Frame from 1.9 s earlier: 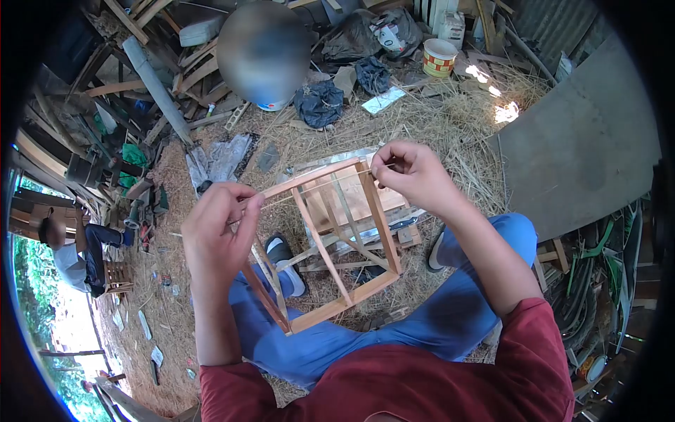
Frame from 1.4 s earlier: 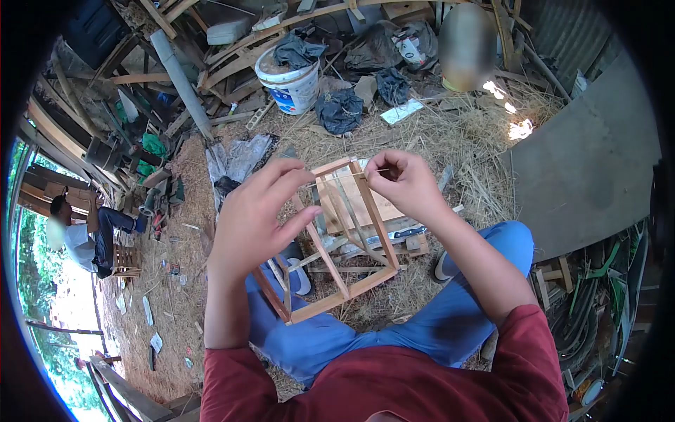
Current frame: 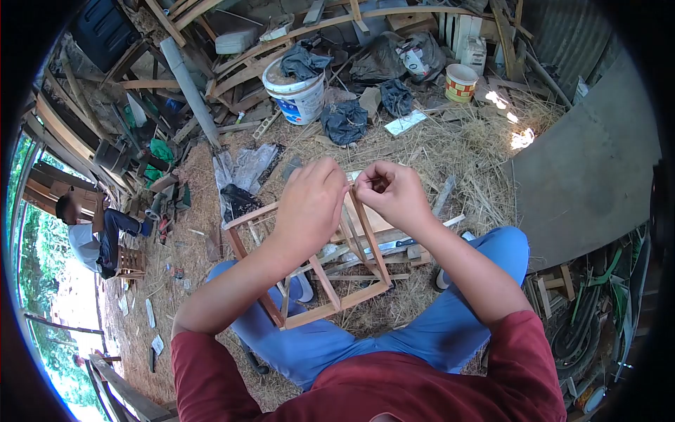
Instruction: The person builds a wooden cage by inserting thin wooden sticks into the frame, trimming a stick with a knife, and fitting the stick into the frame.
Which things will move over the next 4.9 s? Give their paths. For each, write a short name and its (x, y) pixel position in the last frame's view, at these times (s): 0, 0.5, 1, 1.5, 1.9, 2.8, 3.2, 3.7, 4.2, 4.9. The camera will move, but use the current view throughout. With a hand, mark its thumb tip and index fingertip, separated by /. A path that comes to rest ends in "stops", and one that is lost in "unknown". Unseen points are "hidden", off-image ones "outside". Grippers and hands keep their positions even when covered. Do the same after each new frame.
left hand: (343, 190)/(341, 185) (345, 191)/(343, 186) (339, 190)/(336, 186) (340, 194)/(339, 189) (343, 196)/(341, 192) (334, 189)/(333, 185) stops
right hand: (359, 186)/(361, 186) (359, 187)/(361, 187) (361, 186)/(361, 184) (359, 185)/(356, 185) (359, 187)/(355, 187) (361, 189)/(364, 181) (356, 189)/(358, 185) (370, 179)/(356, 175) (363, 175)/(353, 173) (357, 184)/(355, 178)

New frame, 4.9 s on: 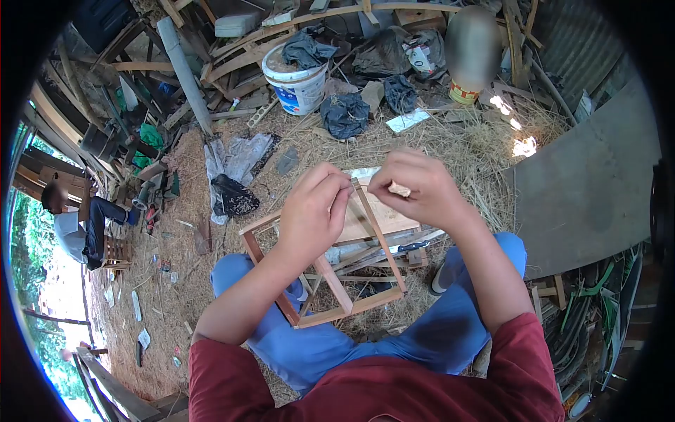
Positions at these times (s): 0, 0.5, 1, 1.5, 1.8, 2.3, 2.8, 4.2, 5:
wooden cage frame: (325, 256) (323, 257) (324, 257) (324, 258) (324, 258) (325, 258) (325, 258) (320, 259) (308, 270)
thin wooden stick: (355, 186) (354, 182) (356, 185) (355, 187) (355, 185) (354, 184) (356, 184) (346, 191) (311, 220)
left hand: (346, 193)/(345, 188) (346, 189)/(344, 186) (346, 191)/(344, 187) (348, 191)/(344, 187) (346, 190)/(343, 186) (347, 190)/(345, 186) (342, 188)/(342, 183) (337, 191)/(334, 187) (301, 226)/(300, 223)
right hand: (378, 193)/(378, 188) (379, 191)/(378, 180) (378, 187)/(378, 182) (372, 190)/(382, 186) (372, 194)/(374, 184) (377, 195)/(373, 187) (378, 195)/(376, 187) (371, 199)/(369, 191) (342, 233)/(334, 222)

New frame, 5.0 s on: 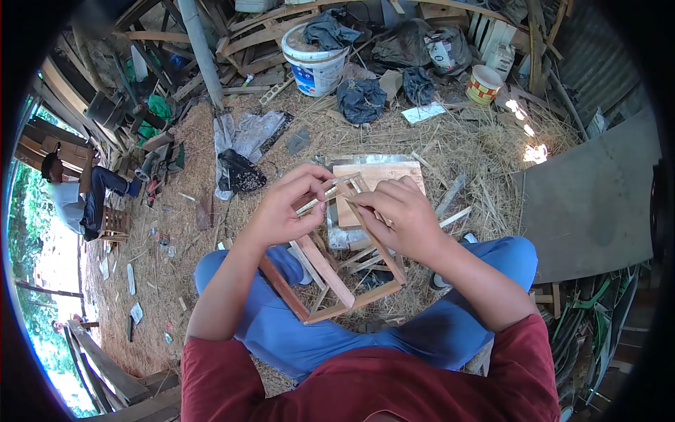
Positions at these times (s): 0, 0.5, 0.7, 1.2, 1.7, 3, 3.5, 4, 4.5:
wooden cage frame: (325, 251) (329, 250) (329, 251) (321, 251) (320, 251) (313, 260) (329, 255) (331, 273) (363, 351)
thin wooden stick: (333, 198) (336, 200) (336, 201) (331, 194) (331, 194) (324, 193) (320, 179) (315, 213) (306, 285)
left hand: (322, 204)/(322, 200) (324, 201)/(323, 198) (325, 201)/(322, 198) (323, 200)/(320, 198) (321, 202)/(318, 198) (317, 198)/(325, 188) (331, 186)/(337, 176) (307, 192)/(312, 186) (235, 244)/(262, 196)
right hand: (365, 214)/(359, 203) (360, 216)/(352, 207) (358, 217)/(351, 206) (367, 212)/(356, 205) (349, 195)/(348, 189) (344, 200)/(347, 195) (360, 190)/(367, 179) (370, 218)/(390, 222) (355, 236)/(368, 223)

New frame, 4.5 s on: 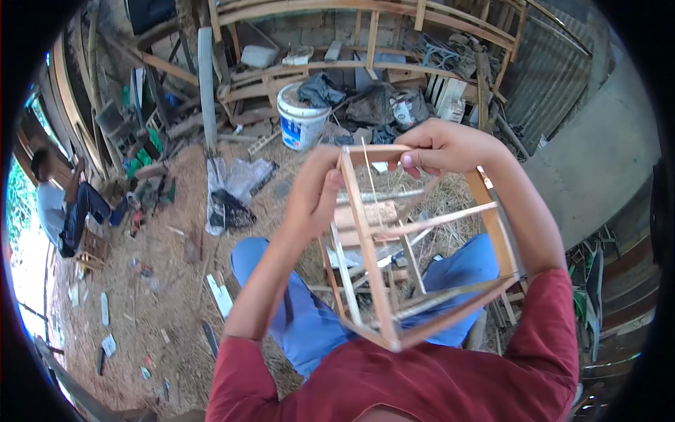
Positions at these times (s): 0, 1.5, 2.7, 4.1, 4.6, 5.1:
wooden cage frame: (406, 243) (432, 278) (430, 286) (427, 285) (428, 285) (435, 281)
thin wooden stick: (373, 200) (417, 279) (400, 295) (405, 298) (413, 294) (419, 291)
left hand: (344, 172)/(349, 158) (372, 195)/(374, 168) (374, 205)/(386, 184) (375, 206)/(382, 188) (380, 206)/(387, 184) (381, 205)/(387, 187)
right hand: (401, 163)/(398, 172) (436, 222)/(421, 207) (420, 224)/(412, 220) (416, 232)/(402, 222) (413, 208)/(417, 201) (412, 209)/(412, 198)

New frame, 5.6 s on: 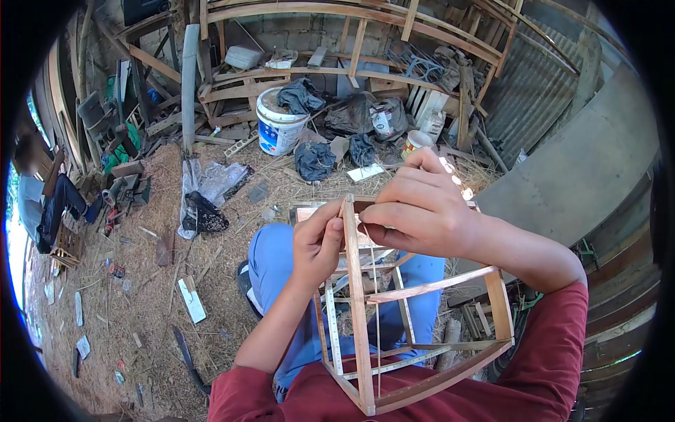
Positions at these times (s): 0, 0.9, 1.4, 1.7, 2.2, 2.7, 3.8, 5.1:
wooden cage frame: (405, 300) (404, 303) (402, 307) (401, 308) (401, 302) (398, 292) (396, 277) (332, 213)
thin wooden stick: (377, 308) (374, 315) (369, 317) (368, 315) (370, 308) (358, 293) (321, 265) (292, 220)
left hand: (336, 217)/(348, 202) (336, 222)/(344, 204) (335, 226)/(343, 210) (337, 227)/(344, 208) (338, 221)/(344, 203) (327, 216)/(338, 203) (325, 193)/(335, 189) (285, 176)/(289, 177)
right hand: (370, 225)/(376, 217) (373, 236)/(378, 226) (381, 268)/(379, 258) (376, 264)/(379, 258) (369, 228)/(371, 219) (362, 203)/(369, 195) (390, 199)/(402, 200) (385, 237)/(384, 233)

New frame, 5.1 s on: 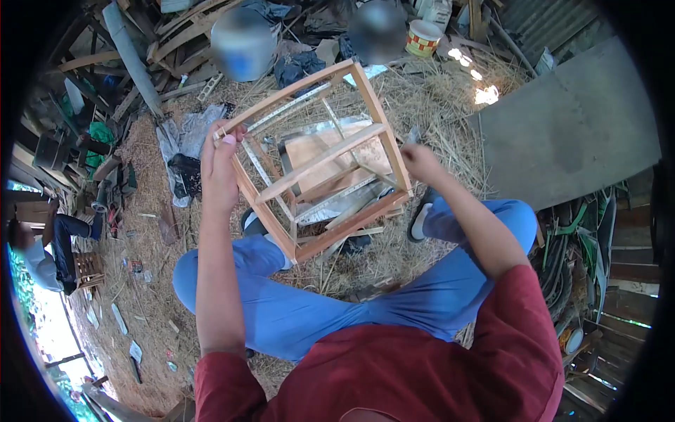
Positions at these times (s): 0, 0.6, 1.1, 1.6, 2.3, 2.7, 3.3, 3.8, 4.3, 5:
wooden cage frame: (314, 164) (323, 172) (326, 176) (335, 190) (330, 233) (331, 223) (342, 225) (339, 233) (321, 226) (328, 237)
black-handled knife: hidden hidden (399, 169) (447, 122) (444, 183) (448, 172) (437, 150) (430, 138) (296, 166) (308, 165)
left hand: (228, 135)/(239, 131) (248, 134)/(249, 123) (251, 135)/(252, 128) (265, 141)/(265, 136) (240, 161)/(254, 155) (253, 155)/(261, 139) (267, 185)/(263, 188) (269, 197)/(270, 197) (273, 196)/(267, 197) (276, 195)/(271, 198)
right hand: (401, 160)/(399, 155) (399, 194)/(392, 189) (413, 187)/(405, 175) (444, 136)/(441, 153) (372, 228)/(403, 206) (374, 212)/(397, 198) (387, 202)/(405, 186) (438, 169)/(434, 178) (331, 186)/(334, 168) (329, 194)/(341, 185)

